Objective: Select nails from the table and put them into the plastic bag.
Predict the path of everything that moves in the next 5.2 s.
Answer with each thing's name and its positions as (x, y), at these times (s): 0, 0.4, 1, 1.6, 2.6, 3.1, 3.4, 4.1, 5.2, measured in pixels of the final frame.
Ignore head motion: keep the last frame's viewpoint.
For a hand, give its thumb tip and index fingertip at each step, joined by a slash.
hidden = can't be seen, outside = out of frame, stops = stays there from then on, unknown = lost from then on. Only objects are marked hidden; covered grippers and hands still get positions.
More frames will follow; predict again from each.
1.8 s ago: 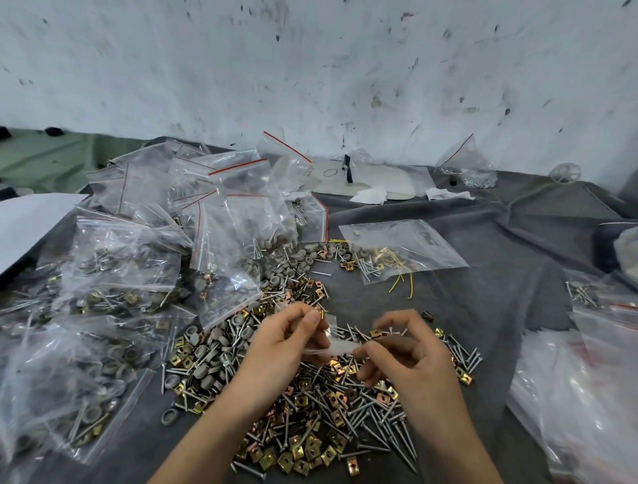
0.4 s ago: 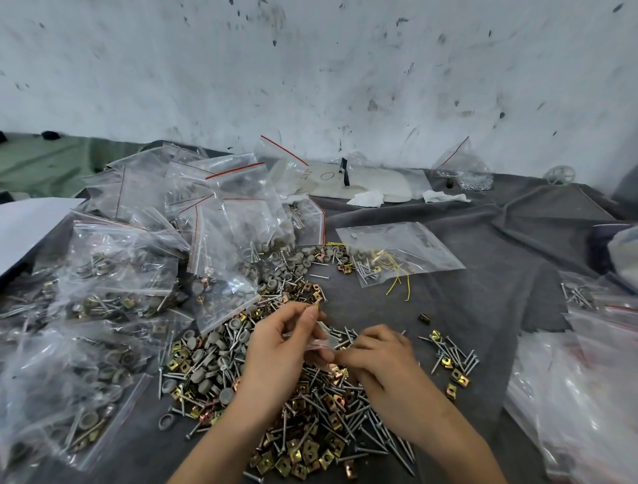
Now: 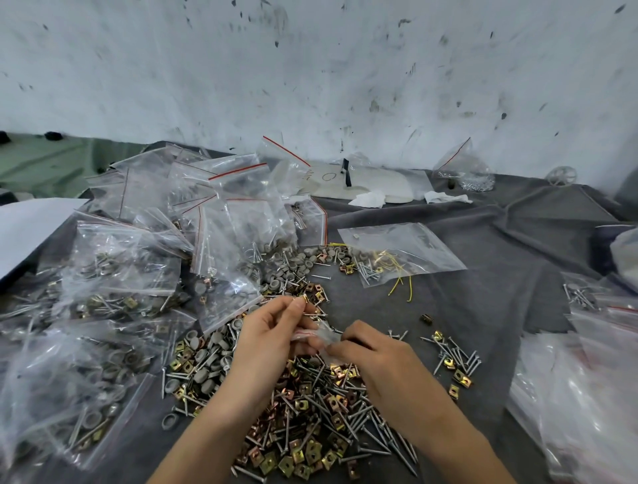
small clear zip bag with red stripe: (321, 339) (325, 347) (341, 342) (352, 325) (329, 310) (324, 316) (331, 323) (347, 334) (357, 396)
brass clip nuts: hidden hidden hidden hidden hidden hidden hidden (399, 293) (368, 326)
left hand: (300, 299)/(316, 311) (302, 299)/(317, 309) (344, 337)/(346, 329) (346, 336)/(344, 331) (316, 306)/(315, 308) (305, 307)/(308, 311) (311, 315)/(314, 317) (338, 306)/(343, 288) (371, 335)/(369, 336)
right hand: (363, 372)/(324, 360) (342, 353)/(322, 351) (347, 336)/(342, 328) (373, 312)/(364, 307) (368, 347)/(362, 345) (376, 351)/(369, 338) (372, 353)/(368, 344) (397, 289)/(393, 286) (370, 347)/(359, 311)

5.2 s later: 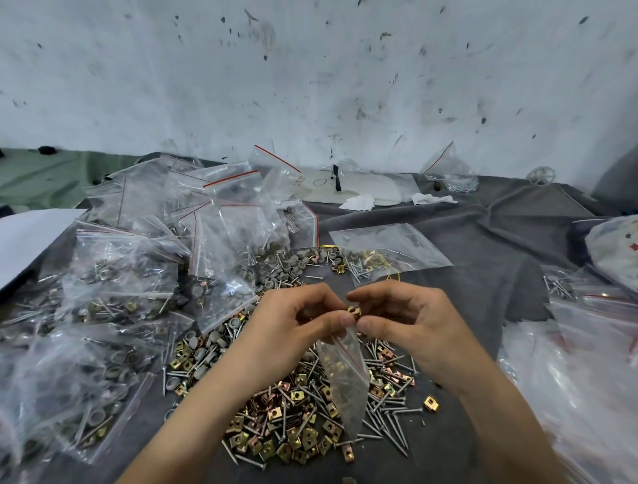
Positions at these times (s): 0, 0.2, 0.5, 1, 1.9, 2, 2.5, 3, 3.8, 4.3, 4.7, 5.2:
small clear zip bag with red stripe: (345, 374) (345, 374) (343, 377) (337, 378) (327, 375) (332, 368) (343, 361) (328, 319) (332, 324) (361, 323) (360, 316) (351, 304)
brass clip nuts: (354, 311) (355, 311) (357, 325) (354, 321) (346, 315) (344, 304) (346, 290) hidden hidden hidden hidden hidden
left hand: (356, 319)/(355, 321) (355, 319)/(354, 321) (359, 330)/(356, 332) (355, 327)/(350, 331) (344, 327)/(345, 327) (347, 317)/(343, 317) (349, 299)/(345, 299) (346, 259)/(330, 276) (365, 285)/(354, 295) (368, 281)/(377, 288) (369, 281)/(374, 282) (347, 270)/(351, 273)
right hand: (356, 330)/(345, 299) (355, 331)/(345, 306) (357, 343)/(353, 322) (356, 334)/(346, 314) (380, 301)/(378, 288) (376, 307)/(371, 291) (358, 323)/(360, 333) (361, 266)/(362, 272) (363, 272)/(363, 276) (383, 259)/(372, 255) (371, 267)/(371, 266) (387, 349)/(384, 340)

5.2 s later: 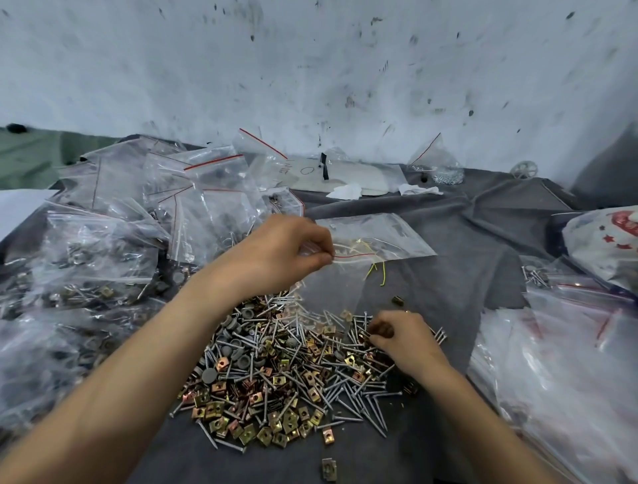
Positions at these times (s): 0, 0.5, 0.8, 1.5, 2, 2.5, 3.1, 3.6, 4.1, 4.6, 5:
small clear zip bag with red stripe: (334, 289) (333, 289) (337, 292) (332, 287) (322, 283) (329, 289) (334, 295) (333, 300) (372, 291) (370, 308) (363, 308)
left hand: (331, 255)/(334, 258) (330, 255)/(333, 258) (335, 260)/(337, 262) (327, 256)/(328, 256) (314, 253)/(316, 254) (324, 262)/(327, 261) (320, 266)/(324, 272) (355, 289)/(318, 282) (309, 287)/(314, 282) (337, 335)/(340, 328) (339, 294)/(342, 290)
right hand: (370, 335)/(367, 327) (362, 325)/(365, 327) (385, 264)/(383, 265) (364, 286)/(357, 279) (346, 297)/(346, 292) (349, 245)/(346, 234) (353, 245)/(340, 257) (345, 290)/(340, 260) (393, 296)/(389, 293) (399, 322)/(389, 318) (392, 320)/(381, 314)

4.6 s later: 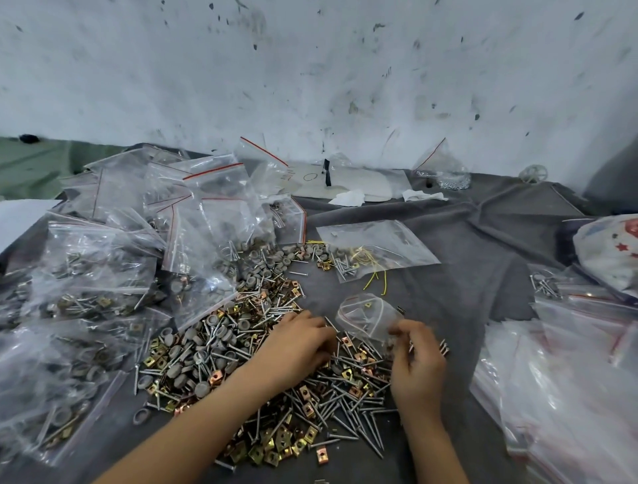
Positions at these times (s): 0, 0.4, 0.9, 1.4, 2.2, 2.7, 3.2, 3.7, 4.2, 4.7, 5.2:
small clear zip bag with red stripe: (368, 320) (361, 320) (411, 306) (394, 309) (354, 339) (360, 335) (387, 323) (375, 328) (372, 336) (365, 339) (359, 338)
left hand: (334, 347)/(338, 340) (334, 306)/(337, 303) (329, 285)/(340, 269) (309, 338)/(313, 336) (336, 254)/(338, 233) (311, 269)/(327, 259) (298, 326)/(308, 328) (334, 264)/(342, 256) (356, 278)/(368, 277) (349, 291)/(358, 292) (340, 286)/(345, 295)
right hand: (398, 335)/(388, 331) (390, 333)/(379, 327) (429, 327)/(423, 309) (429, 319)/(396, 301) (405, 327)/(345, 328) (404, 328)/(353, 325) (417, 322)/(378, 310) (411, 320)/(370, 313) (406, 323)/(362, 317) (378, 337)/(351, 321) (371, 348)/(371, 348)

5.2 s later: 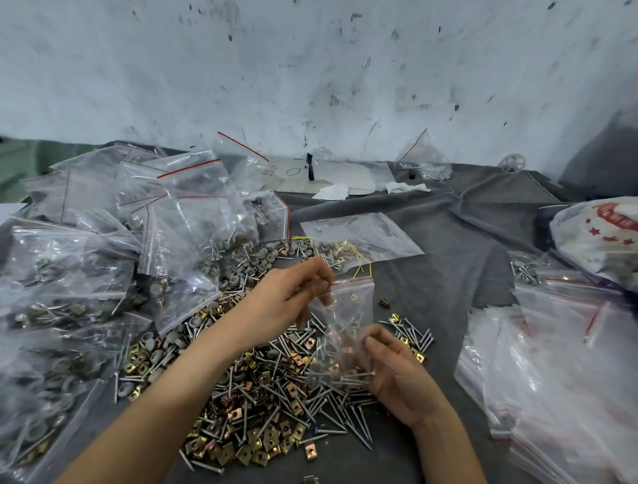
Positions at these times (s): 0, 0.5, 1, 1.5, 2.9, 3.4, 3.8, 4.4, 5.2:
small clear zip bag with red stripe: (344, 332) (331, 297) (262, 263) (285, 285) (299, 288) (292, 286) (296, 286) (297, 287) (283, 282)
left hand: (322, 282)/(327, 290) (314, 284)/(311, 285) (252, 290)/(250, 288) (268, 329)/(271, 320) (286, 329)/(289, 323) (279, 328)/(281, 320) (281, 326)/(285, 320) (289, 322)/(291, 319) (278, 308)/(278, 308)
right hand: (356, 342)/(356, 342) (391, 319)/(379, 315) (332, 351)/(332, 341) (312, 291)/(309, 284) (314, 322)/(317, 319) (311, 322)/(307, 320) (310, 262)/(306, 257) (324, 314)/(323, 310) (331, 273)/(329, 265)

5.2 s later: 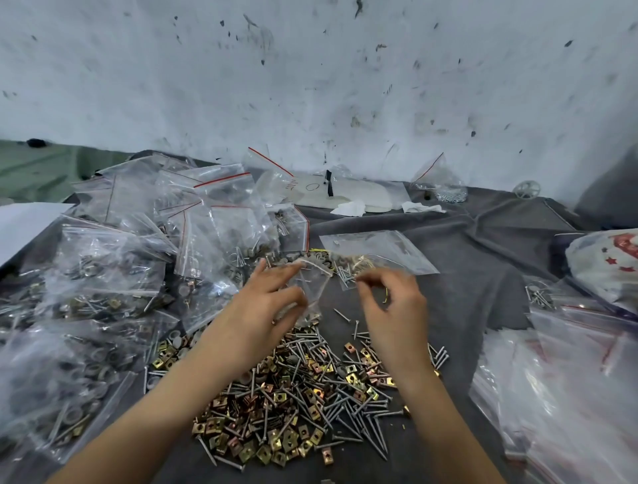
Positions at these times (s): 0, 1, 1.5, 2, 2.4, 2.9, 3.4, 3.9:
small clear zip bag with red stripe: (310, 289) (328, 303) (268, 270) (275, 286) (282, 291) (278, 286) (267, 278) (269, 283)
left hand: (305, 314)/(303, 314) (312, 329)/(316, 324) (268, 301)/(268, 303) (266, 321)/(268, 321) (276, 326)/(276, 329) (275, 320)/(276, 321) (261, 309)/(265, 309) (264, 314)/(268, 313)
right hand: (355, 284)/(354, 276) (346, 283)/(344, 281) (289, 349)/(285, 342) (293, 353)/(292, 349) (314, 294)/(320, 293) (309, 296)/(308, 290) (238, 365)/(233, 350) (292, 298)/(294, 294)

